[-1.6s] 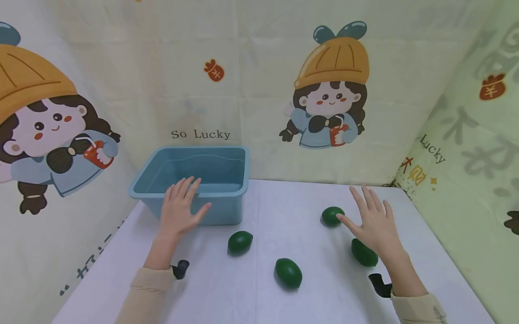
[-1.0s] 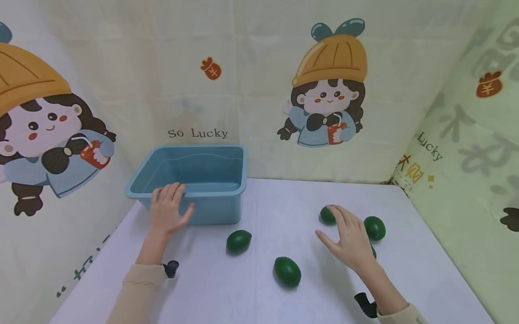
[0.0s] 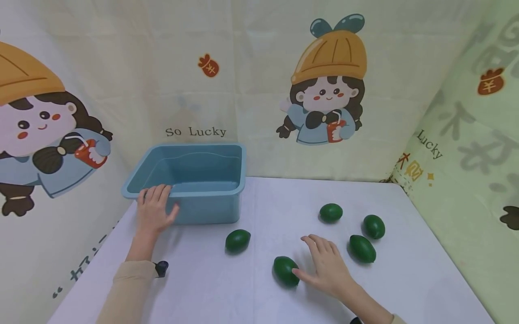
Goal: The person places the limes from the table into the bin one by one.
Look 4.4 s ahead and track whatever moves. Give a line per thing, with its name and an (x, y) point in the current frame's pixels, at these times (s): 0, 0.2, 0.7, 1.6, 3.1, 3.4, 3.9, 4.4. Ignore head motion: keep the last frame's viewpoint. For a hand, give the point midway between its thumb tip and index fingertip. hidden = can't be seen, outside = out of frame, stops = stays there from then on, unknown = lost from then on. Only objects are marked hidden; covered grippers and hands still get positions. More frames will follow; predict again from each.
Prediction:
right hand: (299, 258) (297, 261) (294, 267) (291, 277) (287, 277) (285, 275) (285, 274) (286, 267)

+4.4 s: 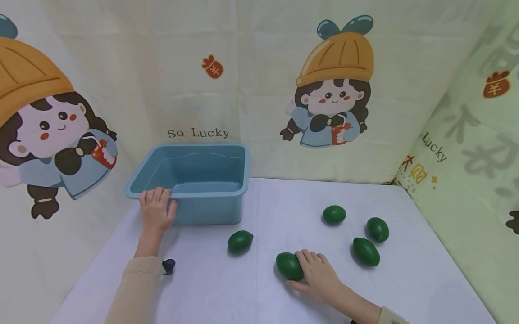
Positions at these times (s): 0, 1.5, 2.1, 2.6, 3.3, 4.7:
green lime: (290, 266) (297, 233) (292, 223) (289, 215) (283, 207) (269, 199)
right hand: (292, 272) (301, 239) (295, 229) (291, 221) (285, 213) (271, 203)

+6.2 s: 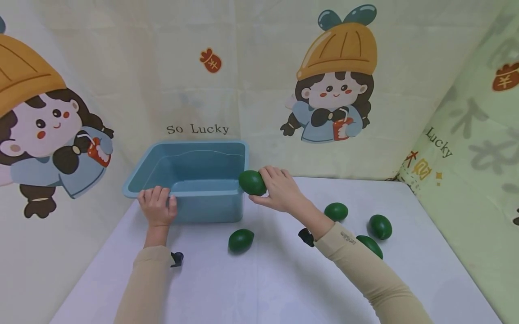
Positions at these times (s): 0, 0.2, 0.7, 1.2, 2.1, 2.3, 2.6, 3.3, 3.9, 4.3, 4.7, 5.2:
green lime: (253, 183) (252, 181) (251, 177) (248, 174) (240, 170) (237, 170) (233, 171) (227, 171) (225, 169) (224, 169) (223, 170) (206, 187)
right hand: (254, 187) (253, 186) (252, 180) (249, 177) (240, 172) (238, 172) (234, 175) (228, 174) (226, 170) stops

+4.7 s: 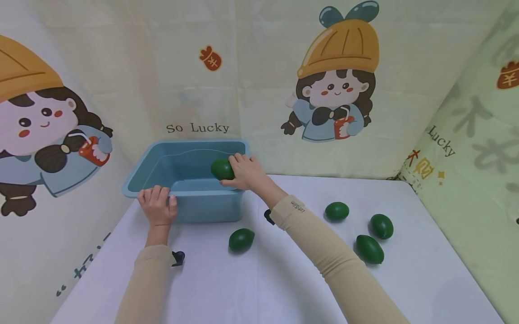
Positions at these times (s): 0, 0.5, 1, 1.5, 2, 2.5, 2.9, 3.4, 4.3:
green lime: (223, 169) (205, 188) stops
right hand: (224, 171) (224, 172) (225, 171) (228, 170) (231, 172) (234, 175) (238, 181) (240, 190) (243, 198)

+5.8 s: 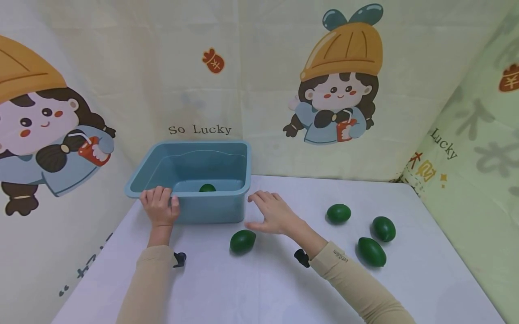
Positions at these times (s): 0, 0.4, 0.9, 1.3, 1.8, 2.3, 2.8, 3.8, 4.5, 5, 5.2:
right hand: (246, 214) (246, 219) (245, 227) (245, 231) (245, 237) (245, 240) (246, 242) (244, 243) stops

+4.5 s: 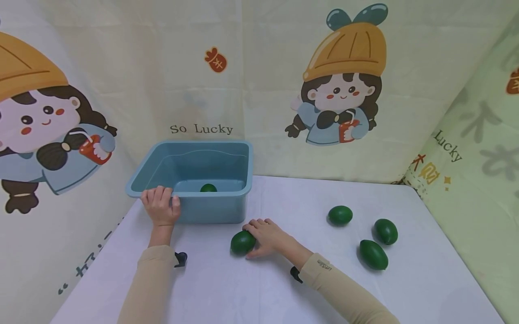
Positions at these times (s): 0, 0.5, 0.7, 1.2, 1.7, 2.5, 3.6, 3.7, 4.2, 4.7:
green lime: (243, 242) (243, 242) (243, 242) (242, 242) (242, 242) (243, 241) (247, 238) (247, 238) (248, 236) (249, 231)
right hand: (244, 245) (244, 246) (244, 245) (243, 246) (243, 247) (244, 246) (249, 242) (249, 242) (249, 240) (251, 237)

